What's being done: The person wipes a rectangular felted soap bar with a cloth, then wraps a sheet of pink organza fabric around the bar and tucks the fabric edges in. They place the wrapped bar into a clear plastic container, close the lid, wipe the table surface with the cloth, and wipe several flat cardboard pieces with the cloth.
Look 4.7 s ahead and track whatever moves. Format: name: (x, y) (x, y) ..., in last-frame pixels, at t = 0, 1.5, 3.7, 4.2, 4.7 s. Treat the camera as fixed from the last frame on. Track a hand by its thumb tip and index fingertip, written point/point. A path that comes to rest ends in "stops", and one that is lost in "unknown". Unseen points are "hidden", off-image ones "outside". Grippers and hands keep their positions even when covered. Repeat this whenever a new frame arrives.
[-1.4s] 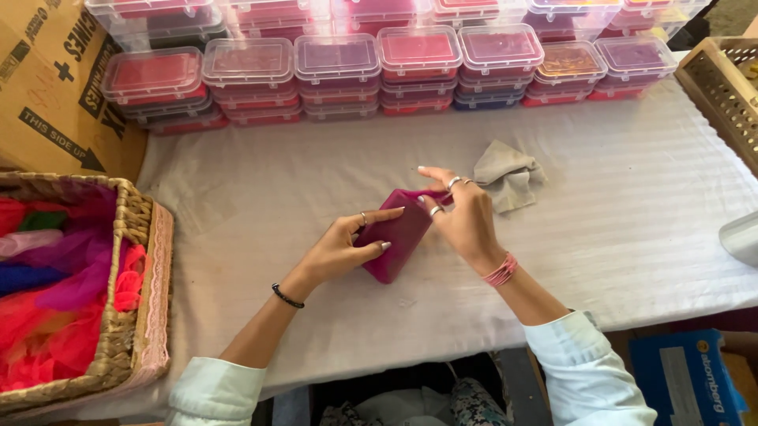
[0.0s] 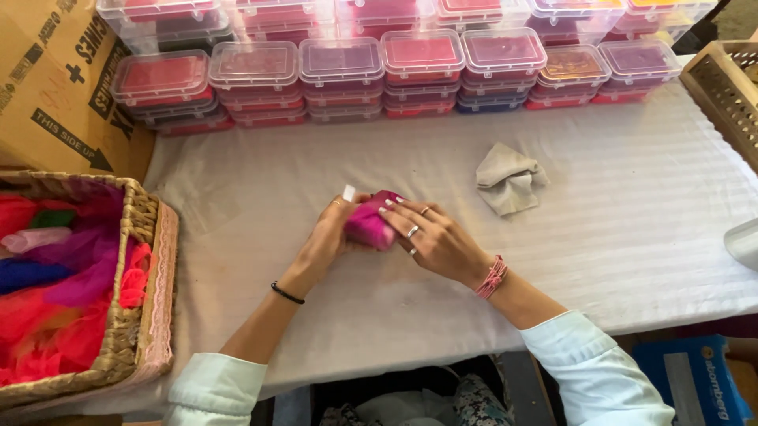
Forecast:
magenta fabric-wrapped bar: (373, 220) (398, 190) hidden hidden (436, 162)
left hand: (357, 203)/(370, 197) (337, 179)/(349, 174) outside outside outside
right hand: (398, 238)/(381, 211) (413, 172)/(408, 164) unknown

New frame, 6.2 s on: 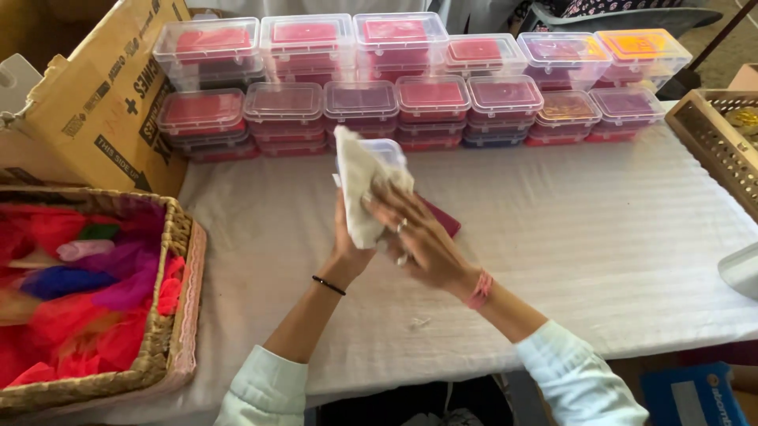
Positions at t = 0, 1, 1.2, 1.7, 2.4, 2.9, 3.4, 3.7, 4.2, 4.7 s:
off-white wiping cloth: (368, 183) (433, 168) (466, 159) (443, 166) (439, 183) (438, 179) (430, 177) (417, 197) (408, 225) (437, 230)
clear plastic container with hinged lid: (374, 166) (405, 215) (423, 194) (413, 208) (391, 191) (430, 220) (411, 207) (412, 206) (427, 206) (412, 230)
left hand: (343, 188)/(381, 178) (358, 186)/(412, 203) (391, 220)/(370, 177) (412, 240)/(384, 185) (395, 214)/(340, 161) (427, 269)/(404, 175) (417, 256)/(381, 166) (414, 253)/(380, 166) (425, 254)/(381, 176) (366, 190)/(389, 204)
right hand: (383, 235)/(373, 194) (448, 172)/(433, 186) (470, 165)/(461, 174) (459, 173)/(438, 168) (442, 178)/(448, 167) (437, 187)/(446, 172) (434, 202)/(422, 184) (432, 214)/(410, 198) (402, 228)/(400, 192) (457, 213)/(440, 215)

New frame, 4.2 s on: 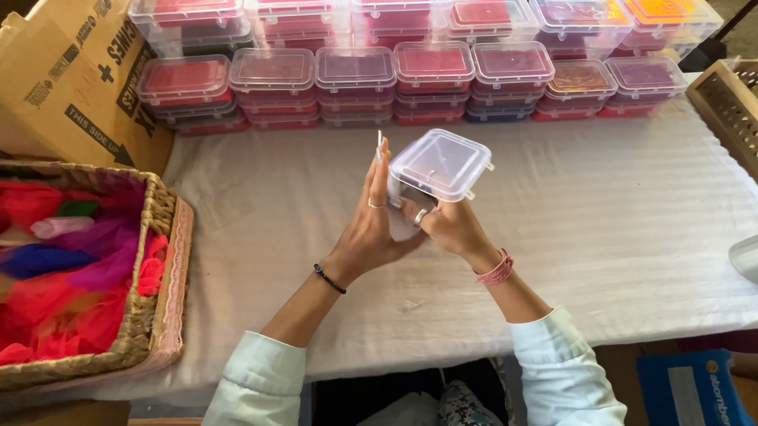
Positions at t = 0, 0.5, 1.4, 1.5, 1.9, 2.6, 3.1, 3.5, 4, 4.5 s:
magenta fabric-wrapped bar: (422, 211) (422, 211) (422, 211) (422, 211) (422, 211) (422, 211) (422, 211) (422, 211) (411, 202) (402, 194)
off-white wiping cloth: (409, 204) (436, 210) (376, 157) (391, 163) (356, 176) (433, 175) (383, 203) (477, 166) (494, 174) (494, 174)
clear plastic container with hinged lid: (429, 183) (413, 209) (389, 143) (383, 152) (393, 145) (390, 175) (384, 162) (342, 158) (403, 179) (409, 188)
left hand: (426, 235)/(378, 151) (364, 166)/(390, 181) (348, 163)/(374, 148) (352, 163)/(379, 150) (327, 162)/(358, 153) (331, 167)/(360, 153) (346, 164)/(351, 145) (289, 156)/(318, 147) (346, 161)/(385, 156) (352, 164)/(392, 164)
right hand: (401, 207)/(400, 168) (461, 191)/(442, 194) (375, 221)/(371, 202) (395, 201)/(394, 173) (383, 212)/(368, 190) (453, 158)/(437, 155) (395, 211)/(385, 193) (478, 166)/(485, 139) (445, 189)/(457, 199) (432, 184)/(450, 167)

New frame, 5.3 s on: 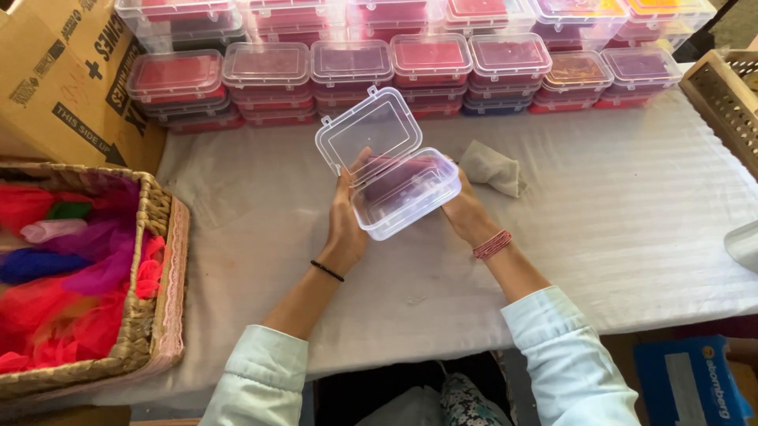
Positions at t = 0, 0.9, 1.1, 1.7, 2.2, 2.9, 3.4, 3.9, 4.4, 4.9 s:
magenta fabric-wrapped bar: (403, 186) (409, 186) (442, 160) (392, 195) (378, 204) (379, 203) (378, 203) (370, 200) (383, 198) (388, 199)
clear plastic container with hinged lid: (399, 183) (395, 188) (378, 176) (388, 181) (386, 185) (380, 183) (384, 184) (385, 183) (387, 189) (387, 191)
left hand: (342, 168)/(370, 150) (341, 159)/(376, 146) (320, 150)/(346, 130) (344, 161)/(362, 160) (342, 166)/(365, 167) (331, 164)/(354, 164) (358, 165)/(356, 161) (357, 165)/(353, 160) (370, 171)/(364, 167) (362, 167)/(359, 165)
right hand: (424, 179)/(416, 161) (429, 188)/(413, 161) (445, 171)/(434, 135) (405, 200)/(402, 172) (414, 198)/(409, 173) (422, 188)/(393, 166) (409, 182)/(415, 174) (420, 182)/(414, 177) (424, 195)/(418, 176) (421, 194)/(417, 172)

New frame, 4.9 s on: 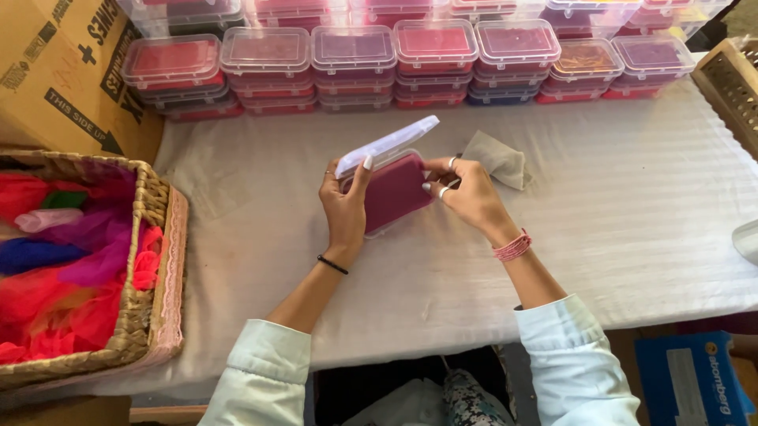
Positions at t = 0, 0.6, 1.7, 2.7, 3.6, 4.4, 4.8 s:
magenta fabric-wrapped bar: (393, 193) (396, 195) (384, 180) (387, 181) (385, 182) (598, 49) (577, 43)
clear plastic container with hinged lid: (391, 186) (394, 185) (383, 176) (387, 177) (385, 178) (599, 45) (577, 38)
left hand: (366, 161)/(362, 159) (338, 163)/(363, 152) (344, 168)/(344, 150) (354, 179)/(352, 145) (351, 176)/(350, 147) (356, 166)/(372, 155) (358, 165)/(378, 160)
right hand: (425, 188)/(421, 167) (459, 140)/(446, 124) (435, 202)/(403, 171) (416, 201)/(405, 170) (413, 200)/(402, 172) (627, 70)/(641, 57) (607, 63)/(611, 41)

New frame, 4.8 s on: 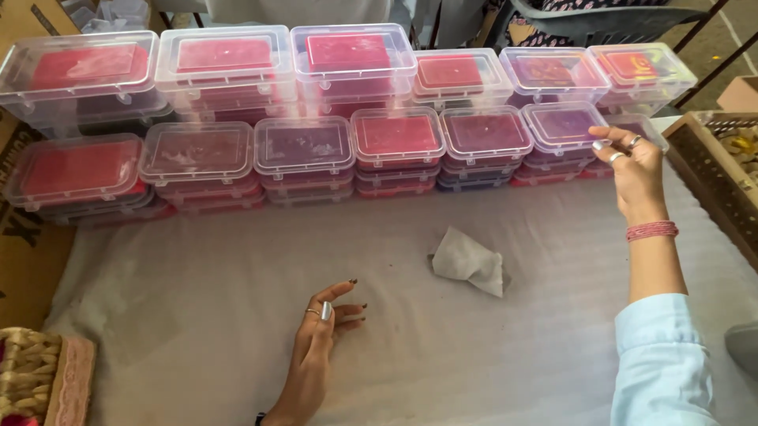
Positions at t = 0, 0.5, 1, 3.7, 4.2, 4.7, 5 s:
off-white wiping cloth: (469, 262) (469, 262) (461, 232) (485, 306) (464, 290) (455, 302) (450, 298)
left hand: (328, 308)/(353, 288) (328, 297)/(351, 278) (332, 264)/(357, 253) unknown
right hand: (595, 150)/(597, 128) (587, 146)/(601, 122) (467, 238)/(468, 217) (496, 364)/(494, 323) (468, 335)/(467, 300) (459, 343)/(457, 310) (456, 343)/(453, 308)

